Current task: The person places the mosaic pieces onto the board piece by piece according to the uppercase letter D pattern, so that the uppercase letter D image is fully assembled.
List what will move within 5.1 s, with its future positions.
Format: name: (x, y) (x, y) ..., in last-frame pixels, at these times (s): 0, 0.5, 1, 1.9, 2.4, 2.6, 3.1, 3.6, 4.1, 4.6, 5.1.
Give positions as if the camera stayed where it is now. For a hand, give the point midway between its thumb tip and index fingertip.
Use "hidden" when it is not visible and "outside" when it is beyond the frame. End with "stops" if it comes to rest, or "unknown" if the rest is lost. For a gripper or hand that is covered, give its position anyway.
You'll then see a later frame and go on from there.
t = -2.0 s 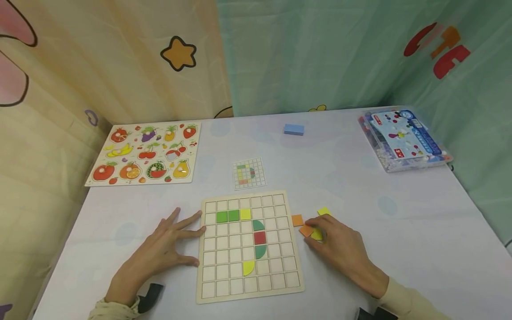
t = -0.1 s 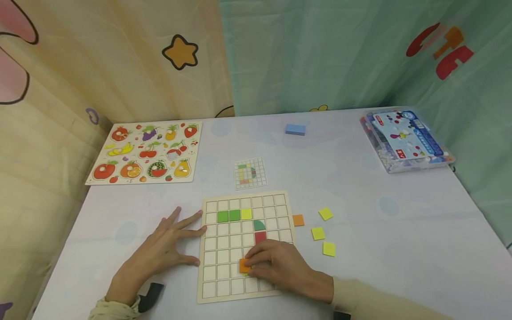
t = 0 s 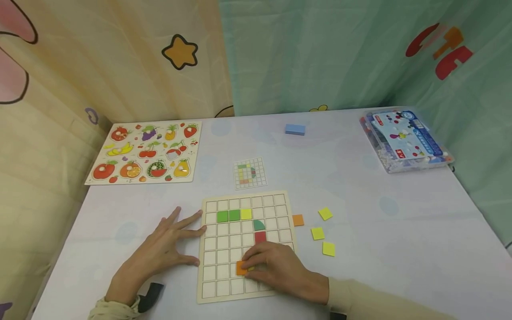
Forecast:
orange square tile: (298, 220) (298, 220) (298, 220) (298, 220) (301, 220) (299, 220) (279, 236) (243, 264) (227, 273) (223, 271) (223, 271)
right hand: (242, 275) (235, 276) (243, 272) (297, 223) (301, 223) (301, 225) (280, 241) (242, 271) (224, 280) (221, 279) (228, 274)

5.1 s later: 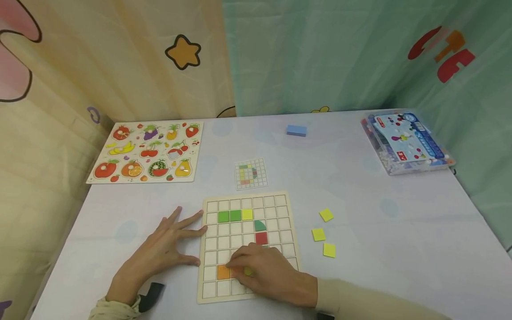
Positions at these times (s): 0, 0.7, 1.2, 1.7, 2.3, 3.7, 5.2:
yellow square tile: (318, 235) (318, 235) (318, 235) (319, 233) (317, 231) (230, 258) (223, 256)
right hand: (229, 274) (292, 244) (317, 237) (319, 237) (319, 236) (230, 263) (255, 252)

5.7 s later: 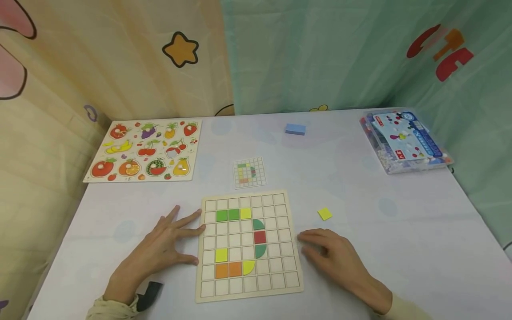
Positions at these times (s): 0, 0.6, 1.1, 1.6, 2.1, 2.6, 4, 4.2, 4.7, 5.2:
yellow square tile: (330, 250) (330, 249) (329, 246) (310, 235) (273, 239) (239, 246) (222, 241) stops
right hand: (301, 245) (327, 252) (330, 252) (312, 241) (274, 244) (237, 250) (240, 239) (259, 234) (302, 219) (323, 216)

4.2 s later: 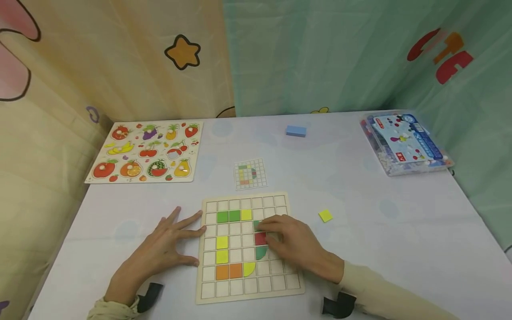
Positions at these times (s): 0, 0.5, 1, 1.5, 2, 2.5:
yellow square tile: (326, 215) (325, 215) (325, 215) (327, 217) (289, 217) (238, 228)
right hand: (260, 236) (302, 220) (323, 218) (330, 221) (291, 222) (238, 231)

